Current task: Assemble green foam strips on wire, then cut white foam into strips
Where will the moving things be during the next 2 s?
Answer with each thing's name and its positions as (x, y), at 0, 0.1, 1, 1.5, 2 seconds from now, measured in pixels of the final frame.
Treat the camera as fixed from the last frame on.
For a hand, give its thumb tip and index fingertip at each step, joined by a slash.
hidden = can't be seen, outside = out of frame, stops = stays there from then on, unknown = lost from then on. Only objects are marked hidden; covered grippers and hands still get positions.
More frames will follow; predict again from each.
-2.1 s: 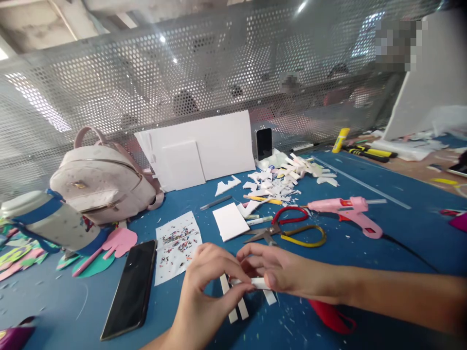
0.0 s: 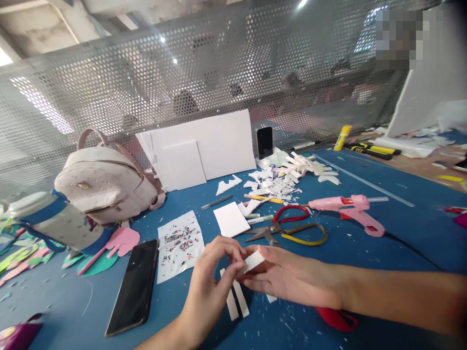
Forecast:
white foam strip: (251, 262) (249, 266) (255, 254) (250, 273) (249, 285)
left hand: (241, 258)/(243, 267) (241, 255)/(241, 265) (236, 255)/(239, 262) (225, 244)/(226, 250) (231, 240)/(231, 246)
right hand: (259, 248)/(242, 256) (260, 251)/(241, 258) (267, 235)/(245, 251) (263, 301)/(242, 254) (257, 322)/(233, 264)

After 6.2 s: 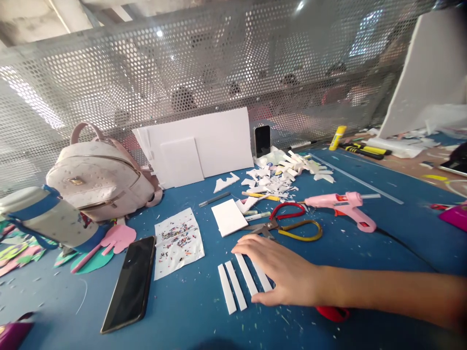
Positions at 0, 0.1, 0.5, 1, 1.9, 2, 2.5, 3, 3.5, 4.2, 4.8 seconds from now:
white foam strip: (227, 289) (227, 289) (227, 289) (227, 289) (227, 289) (227, 289) (227, 289) (227, 289) (219, 284) stops
white foam strip: (236, 285) (236, 285) (232, 270) (239, 279) (232, 300) (232, 298) (226, 277) stops
white foam strip: (263, 278) (263, 278) (263, 278) (263, 278) (263, 278) (263, 278) (263, 278) (263, 278) (263, 278) (255, 267) (248, 264)
right hand: (254, 302)/(233, 255) (252, 302)/(233, 254) (252, 279)/(234, 251) (255, 267)/(249, 263) (260, 240)/(252, 235) (262, 210)/(253, 202) (262, 185)/(259, 183) (244, 303)/(227, 254) (245, 301)/(225, 248) (266, 291)/(235, 243) (262, 289)/(233, 244)

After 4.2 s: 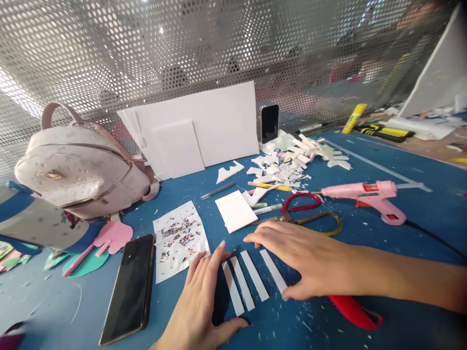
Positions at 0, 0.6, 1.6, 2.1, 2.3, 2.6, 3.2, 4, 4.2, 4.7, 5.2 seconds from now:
small white foam square: (236, 211) (236, 211) (236, 211) (236, 211) (236, 211) (236, 211) (236, 211) (236, 211) (236, 211) (239, 212) (225, 178)
left hand: (244, 314)/(224, 248) (242, 310)/(223, 247) (249, 307)/(231, 242) (251, 307)/(230, 241) (250, 305)/(231, 242) (250, 306)/(233, 242) (252, 301)/(229, 240) (253, 328)/(223, 244) (242, 305)/(222, 243) (243, 234)/(235, 196) (227, 187)/(225, 162)
right hand: (285, 296)/(247, 243) (281, 294)/(245, 245) (274, 307)/(238, 252) (271, 308)/(238, 255) (271, 309)/(237, 255) (270, 308)/(236, 256) (271, 304)/(239, 251) (277, 300)/(243, 247) (282, 289)/(251, 247) (312, 282)/(305, 281) (305, 269)/(301, 280)

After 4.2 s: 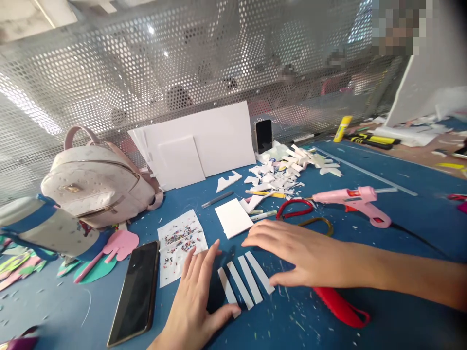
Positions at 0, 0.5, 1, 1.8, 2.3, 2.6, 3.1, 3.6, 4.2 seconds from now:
small white foam square: (233, 218) (237, 219) (224, 187) (211, 169) stops
left hand: (238, 304)/(219, 246) (240, 239)/(231, 203) (224, 196)/(222, 172) (207, 166)/(210, 156) (244, 252)/(257, 229) (265, 317)/(246, 254) (248, 302)/(242, 255) (250, 303)/(241, 255) (260, 315)/(231, 248)
right hand: (272, 286)/(245, 249) (300, 280)/(294, 280) (295, 269)/(292, 279) (296, 270)/(292, 280) stops

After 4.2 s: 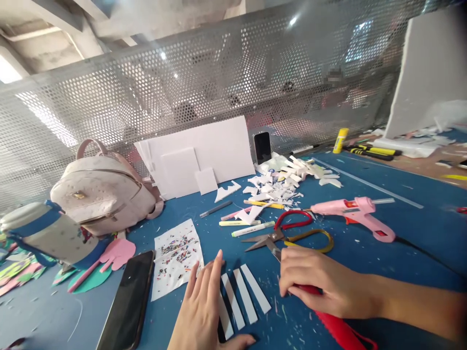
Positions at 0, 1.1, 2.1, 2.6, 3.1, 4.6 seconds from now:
small white foam square: (207, 181) (206, 182) (233, 271) (213, 316) outside (200, 210)
red utility knife: (332, 321) (332, 321) (332, 321) (332, 321) (332, 321) (326, 314)
jagged white foam offcut: (228, 191) (228, 191) (228, 191) (228, 191) (228, 191) (241, 209)
left hand: (252, 337)/(222, 258) (203, 176)/(199, 170) (213, 287)/(221, 292) unknown
right hand: (290, 286)/(287, 300) (296, 291)/(290, 304) (293, 303)/(276, 288) (289, 335)/(252, 264) (289, 342)/(251, 276) (291, 285)/(283, 287)

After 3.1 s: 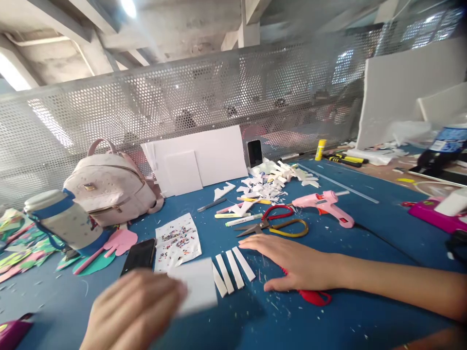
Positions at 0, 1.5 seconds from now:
small white foam square: (194, 287) (202, 194)
red utility knife: (308, 294) (300, 279)
jagged white foam offcut: (224, 191) (234, 195)
left hand: (164, 313)/(189, 297) (234, 203)/(230, 169)
right hand: (268, 292)/(241, 248) (271, 253)/(265, 254)

